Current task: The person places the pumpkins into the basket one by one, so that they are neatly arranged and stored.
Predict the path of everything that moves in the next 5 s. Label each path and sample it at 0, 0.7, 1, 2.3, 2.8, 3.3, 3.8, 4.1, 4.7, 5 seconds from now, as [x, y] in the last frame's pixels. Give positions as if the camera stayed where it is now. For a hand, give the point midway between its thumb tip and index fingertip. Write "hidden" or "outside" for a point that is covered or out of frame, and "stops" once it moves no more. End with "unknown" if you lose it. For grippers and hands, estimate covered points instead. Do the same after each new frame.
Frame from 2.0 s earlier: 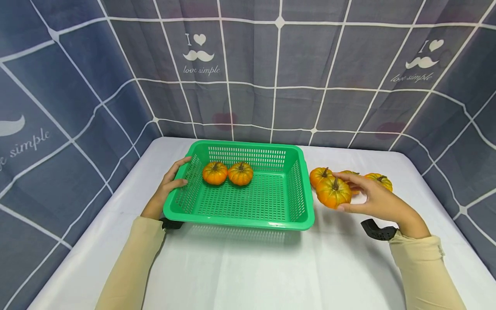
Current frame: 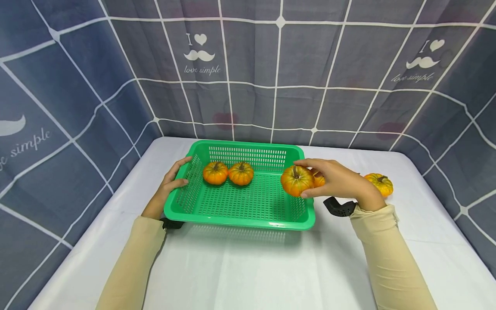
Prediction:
small orange pumpkin: [297, 181] [284, 174] [280, 172] [268, 169] [265, 175] stops
right hand: [298, 181] [285, 173] [280, 171] [267, 168] [265, 173] [265, 175] [266, 174] [268, 168] [274, 163] [280, 160]

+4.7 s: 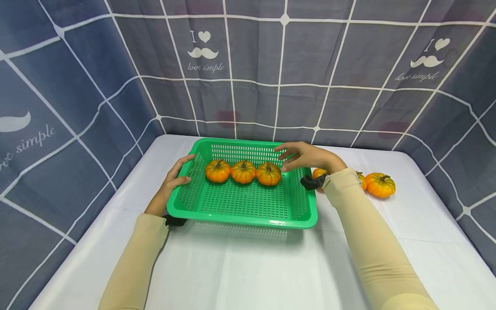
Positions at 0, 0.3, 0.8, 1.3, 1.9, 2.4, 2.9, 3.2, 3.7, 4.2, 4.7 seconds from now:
right hand: [277, 161] [283, 158] [297, 154] [313, 156] [338, 159] [361, 161] [381, 164] [396, 167] [401, 177] [392, 183] [389, 185]

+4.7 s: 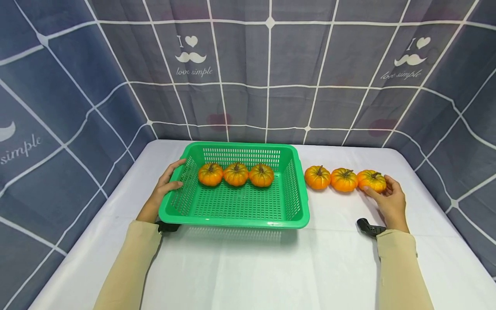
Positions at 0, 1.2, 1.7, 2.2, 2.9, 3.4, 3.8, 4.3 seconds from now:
small orange pumpkin: [371, 182] [377, 170] [377, 165] [370, 162] [352, 161] [340, 161] [330, 164] [314, 171]
right hand: [380, 181] [386, 170] [384, 164] [377, 162] [358, 160] [345, 160] [336, 164] [321, 170]

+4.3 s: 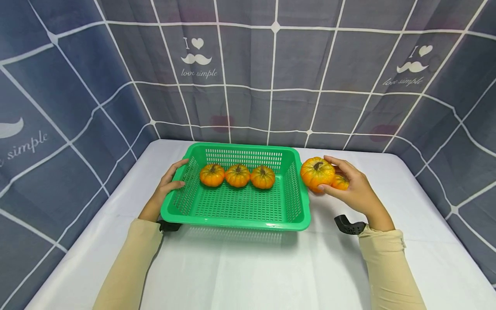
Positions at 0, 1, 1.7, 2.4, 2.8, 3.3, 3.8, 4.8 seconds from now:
small orange pumpkin: [318, 173] [288, 178] [267, 180] [251, 186] [243, 191] [231, 194] [221, 198] [208, 197]
right hand: [322, 173] [292, 178] [270, 178] [252, 184] [243, 189] [231, 192] [219, 197] [206, 194]

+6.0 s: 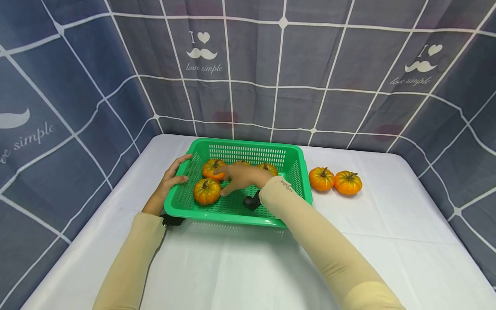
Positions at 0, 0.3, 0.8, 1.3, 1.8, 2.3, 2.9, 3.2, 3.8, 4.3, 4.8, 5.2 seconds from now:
right hand: [214, 185] [220, 184] [232, 179] [245, 163] [266, 153] [288, 150] [306, 155] [316, 158] [334, 160] [352, 162] [360, 166] [359, 173]

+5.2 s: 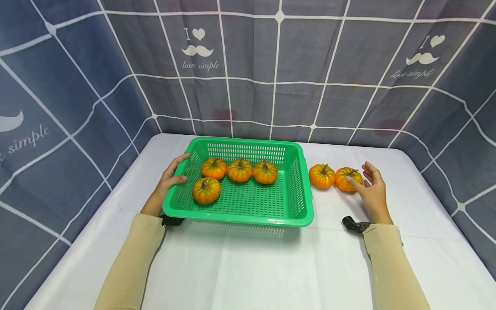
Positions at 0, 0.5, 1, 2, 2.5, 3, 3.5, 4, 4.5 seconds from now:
small orange pumpkin: [348, 179] [350, 180] [351, 180] [356, 176] [357, 172] [356, 167] [349, 166] [339, 171] [323, 179]
right hand: [360, 170] [357, 174] [353, 176] [359, 173] [359, 169] [356, 165] [346, 162] [335, 167] [324, 174]

